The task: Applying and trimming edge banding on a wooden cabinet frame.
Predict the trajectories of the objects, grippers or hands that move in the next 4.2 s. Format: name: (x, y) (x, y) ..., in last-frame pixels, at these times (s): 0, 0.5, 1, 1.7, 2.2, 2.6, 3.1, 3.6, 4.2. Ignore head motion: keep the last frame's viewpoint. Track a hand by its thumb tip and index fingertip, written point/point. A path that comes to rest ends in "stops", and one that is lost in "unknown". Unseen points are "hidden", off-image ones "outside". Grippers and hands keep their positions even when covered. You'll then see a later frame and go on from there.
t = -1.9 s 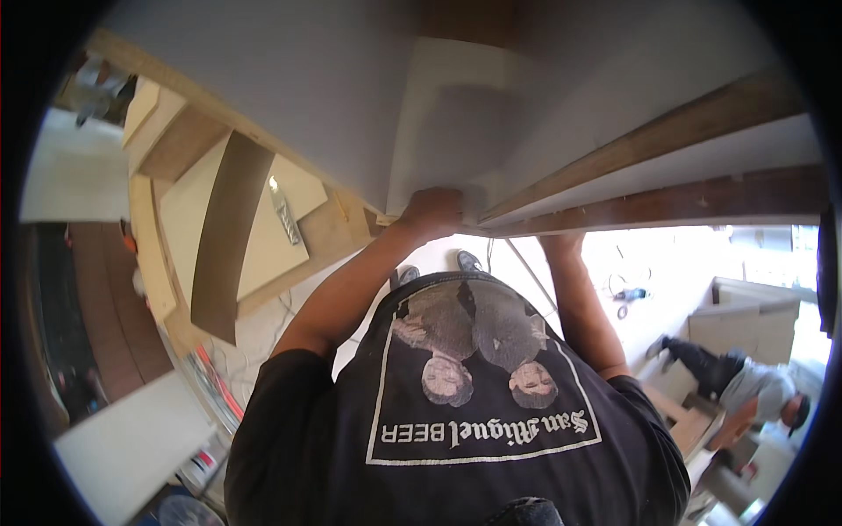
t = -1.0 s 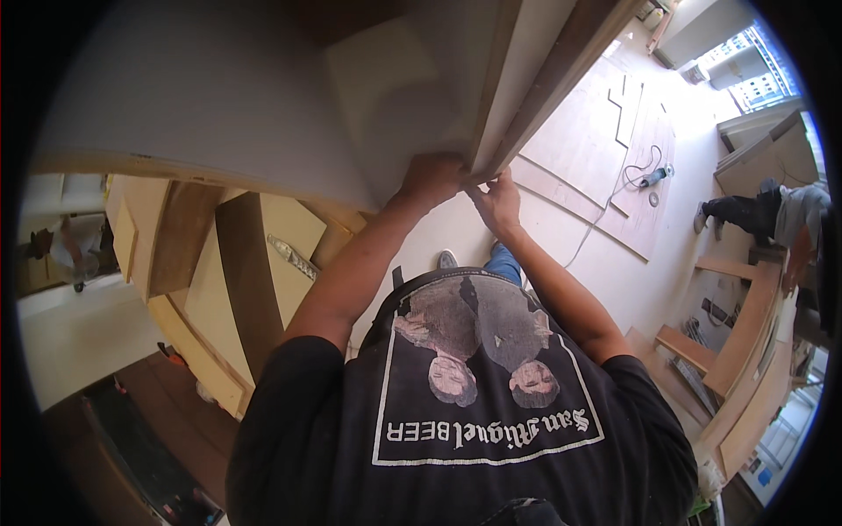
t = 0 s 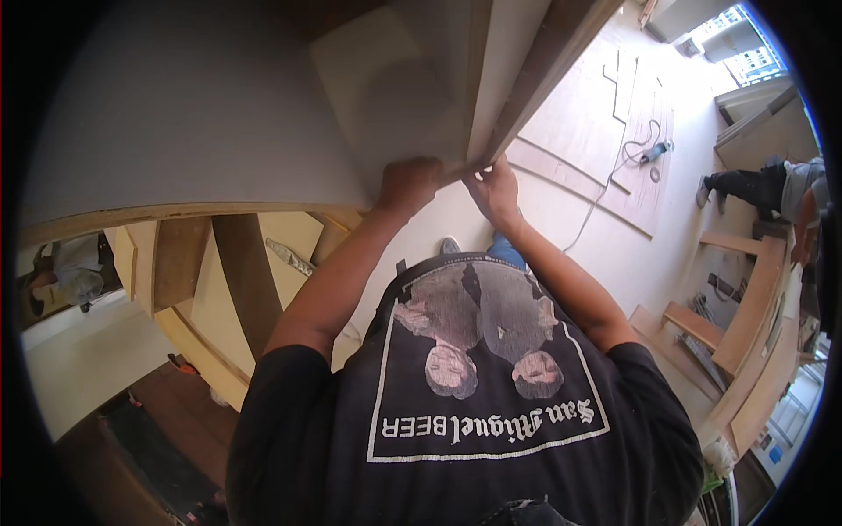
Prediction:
left hand: (444, 169)/(437, 169) (456, 164)/(446, 164) (446, 177)/(444, 169) (410, 263)/(414, 258) (391, 263)/(392, 259) (350, 243)/(346, 236) stops
right hand: (467, 163)/(485, 145) (467, 164)/(488, 149) (458, 188)/(459, 189) (466, 165)/(469, 163) stops

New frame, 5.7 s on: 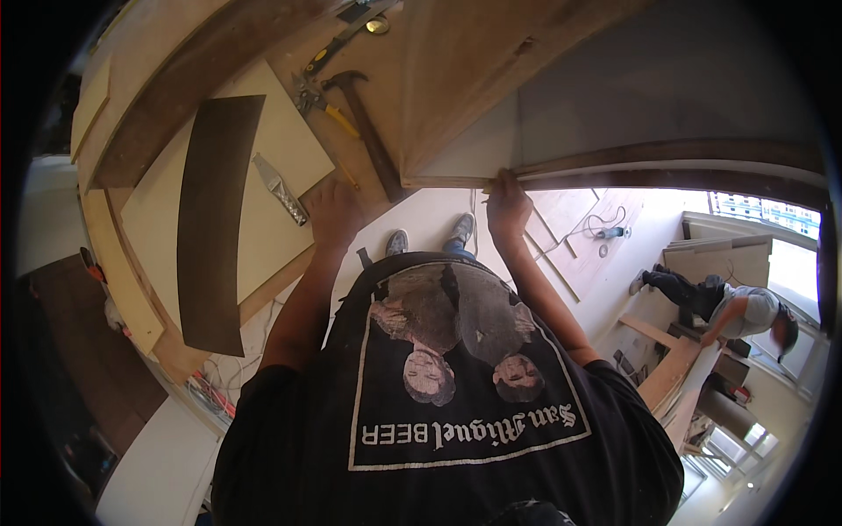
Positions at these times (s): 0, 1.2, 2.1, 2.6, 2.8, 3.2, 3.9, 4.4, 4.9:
small yellow rag: (488, 192) (454, 187) hidden hidden hidden (496, 191) hidden hidden hidden
right hand: (499, 179)/(500, 171) (463, 182)/(465, 179) (497, 174)/(499, 173) (491, 181)/(495, 168) (495, 183)/(499, 169) (504, 184)/(505, 177) (492, 177)/(492, 175) stops

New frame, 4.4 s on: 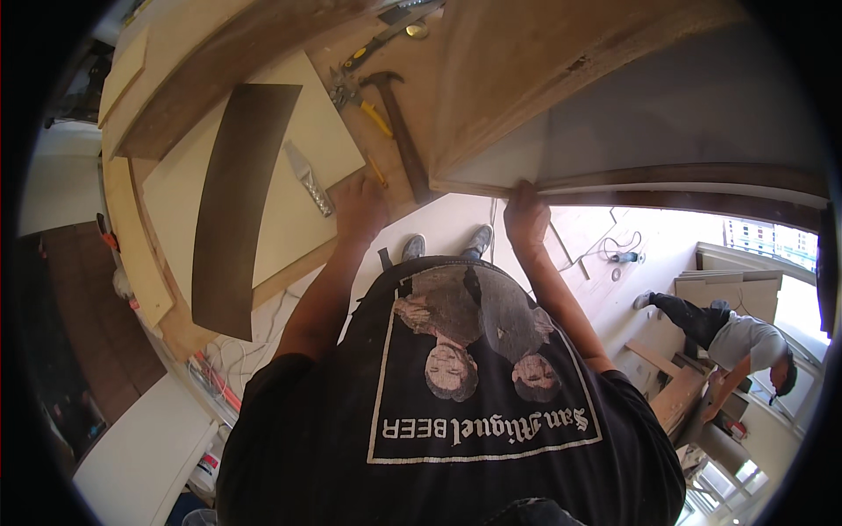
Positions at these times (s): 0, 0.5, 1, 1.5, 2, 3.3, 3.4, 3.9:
small yellow rag: hidden hidden hidden (498, 210) hidden (522, 198) (529, 181) (517, 181)
right hand: (518, 185)/(518, 187) (520, 184)/(521, 189) (517, 184)/(519, 187) (509, 200)/(509, 198) (516, 184)/(518, 187) (520, 204)/(529, 189) (525, 194)/(545, 172) (516, 187)/(524, 187)

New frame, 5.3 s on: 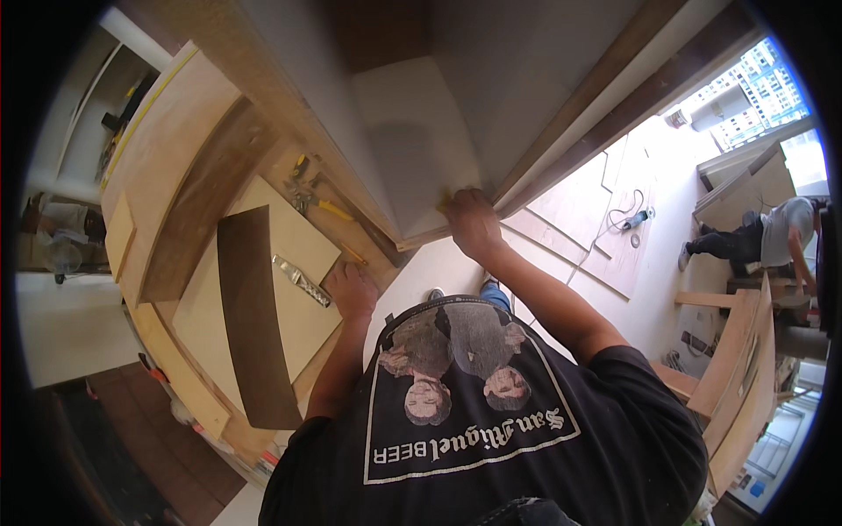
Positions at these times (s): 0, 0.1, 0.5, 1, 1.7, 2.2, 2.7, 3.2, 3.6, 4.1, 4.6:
small yellow rag: (446, 201) (454, 202) (476, 210) (479, 209) (439, 219) (467, 202) (454, 205) (425, 156) (422, 208) (412, 187) (457, 170)
right hand: (452, 213)/(446, 208) (458, 216)/(454, 212) (477, 220)/(481, 220) (478, 217)/(481, 217) (446, 225)/(446, 224) (464, 210)/(466, 211) (452, 217)/(453, 216) (431, 162)/(425, 162) (429, 214)/(420, 212) (416, 193)/(410, 192) (461, 188)/(459, 186)

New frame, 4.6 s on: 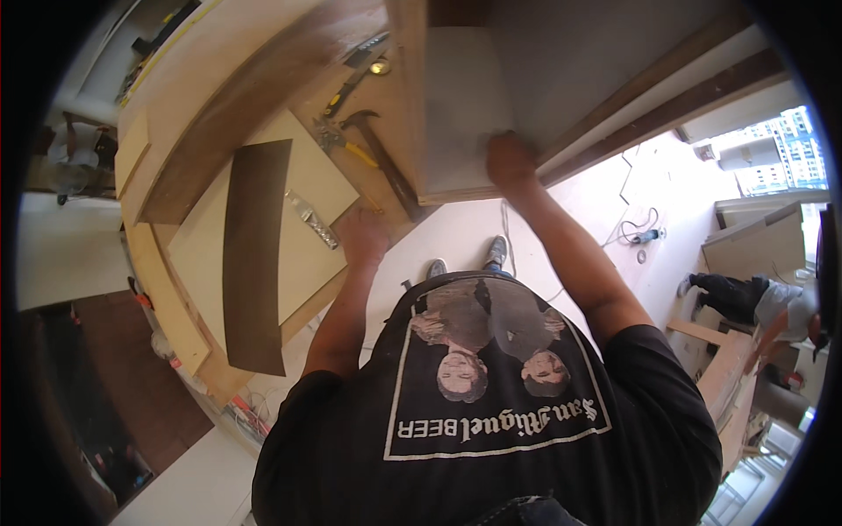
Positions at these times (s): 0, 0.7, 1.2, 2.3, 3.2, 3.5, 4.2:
small yellow rag: (497, 137) (492, 148) (493, 166) (370, 218) stops
left hand: (375, 218)/(369, 211) (380, 214)/(375, 208) (379, 214)/(373, 208) (399, 210)/(376, 177) (297, 261)/(262, 267) (338, 305)/(310, 306) (307, 412)/(301, 380)
right hand: (496, 157)/(494, 155) (496, 170)/(497, 167) (489, 189)/(491, 187) (400, 178)/(375, 203) (320, 255)/(302, 263) (347, 301)/(334, 300) (354, 394)/(362, 384)

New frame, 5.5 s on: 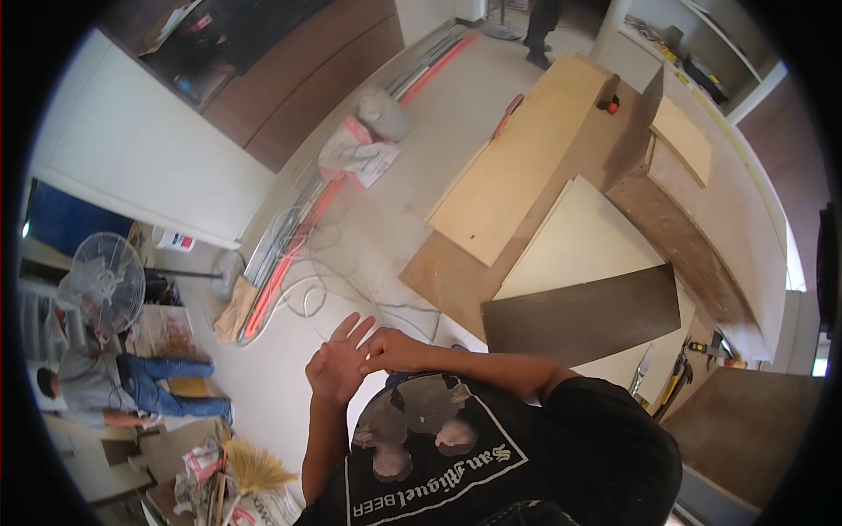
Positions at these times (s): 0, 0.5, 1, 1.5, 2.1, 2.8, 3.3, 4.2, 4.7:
left hand: (322, 346)/(359, 317) (251, 246)/(290, 232) (261, 196)/(290, 189) (340, 131)/(361, 138) (487, 110)/(492, 114) (523, 119)/(518, 121) (563, 16)/(560, 13) (377, 158)/(379, 153) (244, 39)/(243, 37)
right hand: (363, 371)/(382, 366) (298, 284)/(309, 291) (305, 216)/(313, 220) (511, 196)/(531, 200) (496, 224)/(517, 231) unknown

